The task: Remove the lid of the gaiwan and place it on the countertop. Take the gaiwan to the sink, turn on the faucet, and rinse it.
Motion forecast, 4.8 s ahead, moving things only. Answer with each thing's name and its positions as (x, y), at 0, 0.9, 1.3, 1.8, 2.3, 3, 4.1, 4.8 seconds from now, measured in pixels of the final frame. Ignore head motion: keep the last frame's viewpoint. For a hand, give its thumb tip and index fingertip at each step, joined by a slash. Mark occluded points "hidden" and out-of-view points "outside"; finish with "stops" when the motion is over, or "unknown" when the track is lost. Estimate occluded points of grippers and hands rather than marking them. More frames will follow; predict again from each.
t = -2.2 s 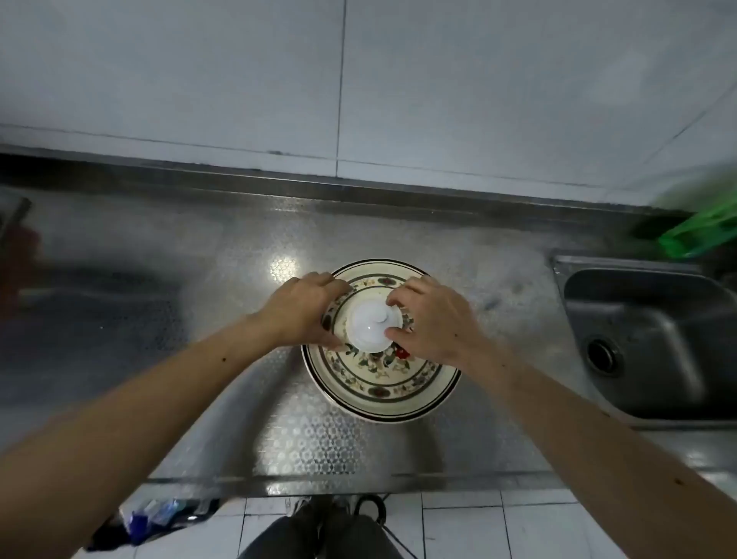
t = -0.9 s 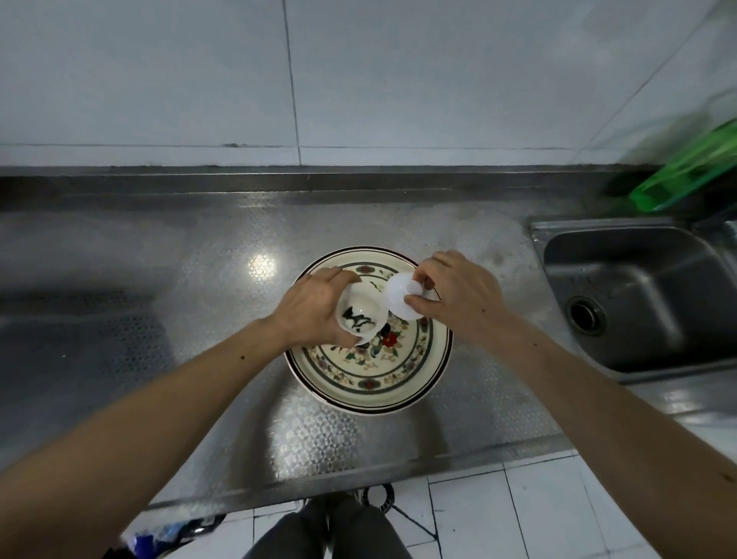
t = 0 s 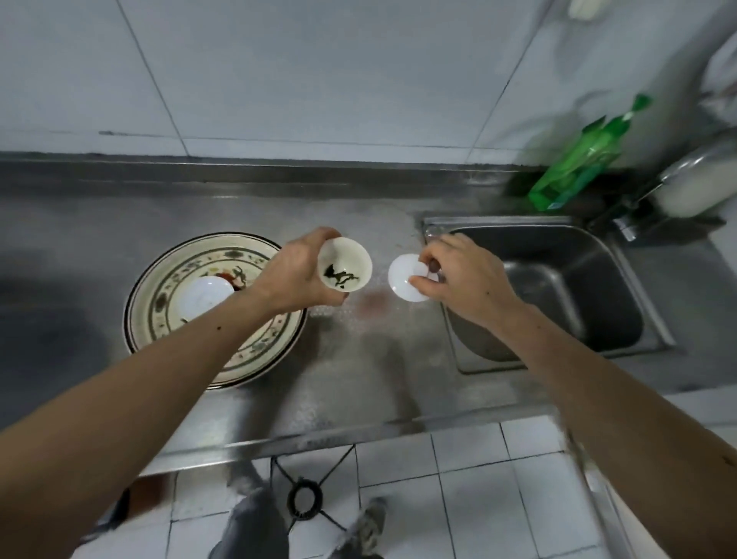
white gaiwan bowl: (343, 265) (385, 251) (377, 250) (414, 226) (549, 216) (609, 216) (613, 218) (612, 221)
white gaiwan lid: (411, 278) (426, 257) (410, 264) stops
chrome faucet handle: (626, 228) (626, 228) (626, 228) (626, 228) (626, 228) (588, 236) (595, 238) (595, 239)
left hand: (345, 298)/(337, 239) (400, 274)/(370, 232) (392, 271)/(361, 234) (427, 250)/(400, 204) (556, 241)/(539, 198) (619, 240)/(599, 199) (622, 242)/(603, 199) (624, 244)/(604, 203)
right hand: (414, 278)/(426, 266) (432, 255)/(434, 243) (416, 261)/(415, 249) (466, 248)/(464, 235) (612, 244)/(610, 234) (663, 226)/(653, 228) (660, 237)/(658, 231) (660, 236)/(658, 230)

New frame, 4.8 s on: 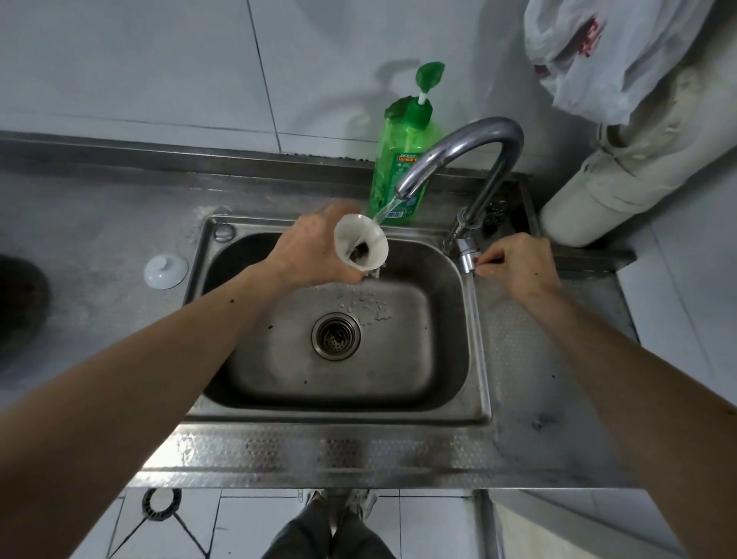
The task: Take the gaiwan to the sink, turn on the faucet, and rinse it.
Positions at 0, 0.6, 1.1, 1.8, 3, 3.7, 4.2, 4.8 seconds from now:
white gaiwan bowl: (360, 243) (340, 257) (352, 256) (347, 267) (354, 248) (344, 263) (335, 260) (310, 236)
chrome faucet handle: (470, 260) (469, 260) (468, 260) (468, 261) (468, 257) (468, 256) (465, 244) hidden
left hand: (367, 278)/(359, 217) (325, 281)/(344, 224) (361, 288)/(346, 230) (350, 300)/(348, 241) (366, 284)/(350, 227) (352, 295)/(345, 240) (300, 270)/(349, 227) (274, 249)/(322, 190)
right hand: (476, 270)/(479, 260) (476, 270)/(478, 261) (476, 270)/(477, 259) (475, 271)/(477, 262) (473, 254)/(477, 246) (472, 252)/(476, 243) (446, 255)/(453, 241) (413, 270)/(416, 249)

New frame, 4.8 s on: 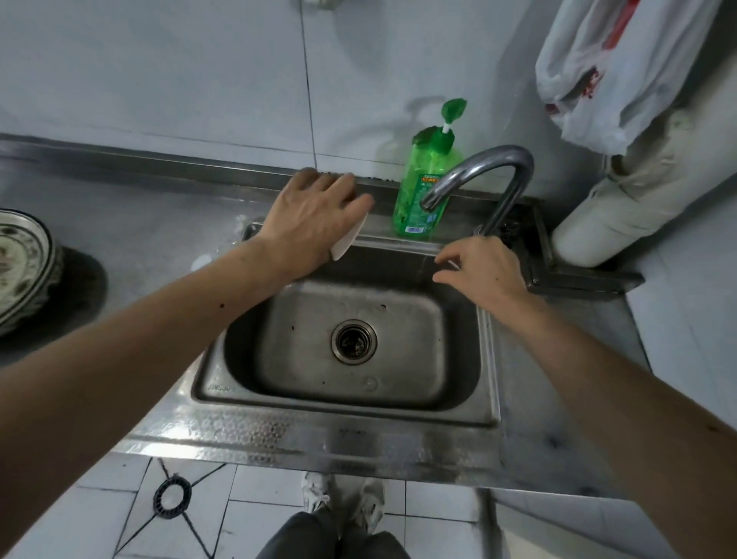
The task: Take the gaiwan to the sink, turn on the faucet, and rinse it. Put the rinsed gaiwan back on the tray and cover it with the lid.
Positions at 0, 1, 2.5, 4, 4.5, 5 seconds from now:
white gaiwan bowl: (347, 239) (262, 258) (112, 270) outside outside outside
white gaiwan lid: (203, 263) hidden (205, 268) outside outside outside
left hand: (315, 248)/(360, 200) (287, 284)/(254, 235) (130, 291)/(109, 253) outside outside outside
right hand: (433, 274)/(436, 257) (352, 278)/(356, 258) (197, 270)/(203, 252) outside outside outside

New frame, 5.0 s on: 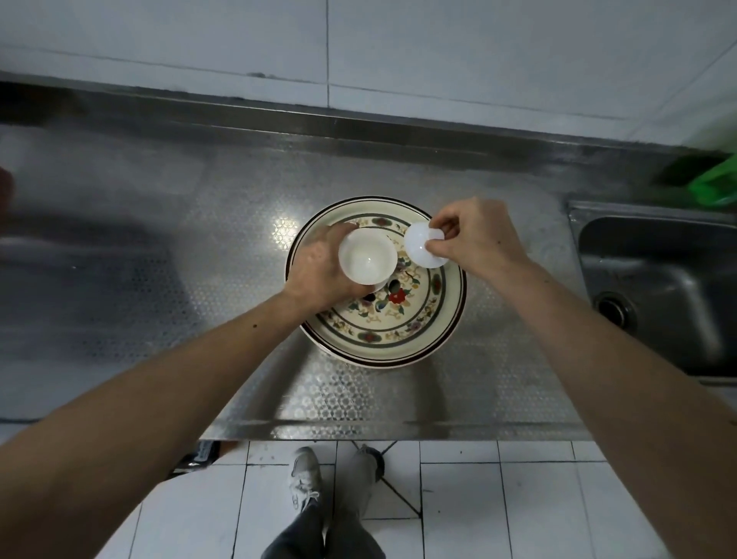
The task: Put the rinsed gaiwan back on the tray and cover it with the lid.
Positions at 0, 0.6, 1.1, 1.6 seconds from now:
white gaiwan bowl: (367, 257) (359, 271) stops
white gaiwan lid: (426, 244) (374, 243) (363, 258) (363, 257)
left hand: (380, 288)/(354, 228) (335, 284)/(323, 237) (290, 274)/(294, 262) (283, 275)/(285, 261)
right hand: (427, 244)/(434, 218) (377, 244)/(377, 215) (367, 259)/(362, 233) (365, 262)/(361, 227)

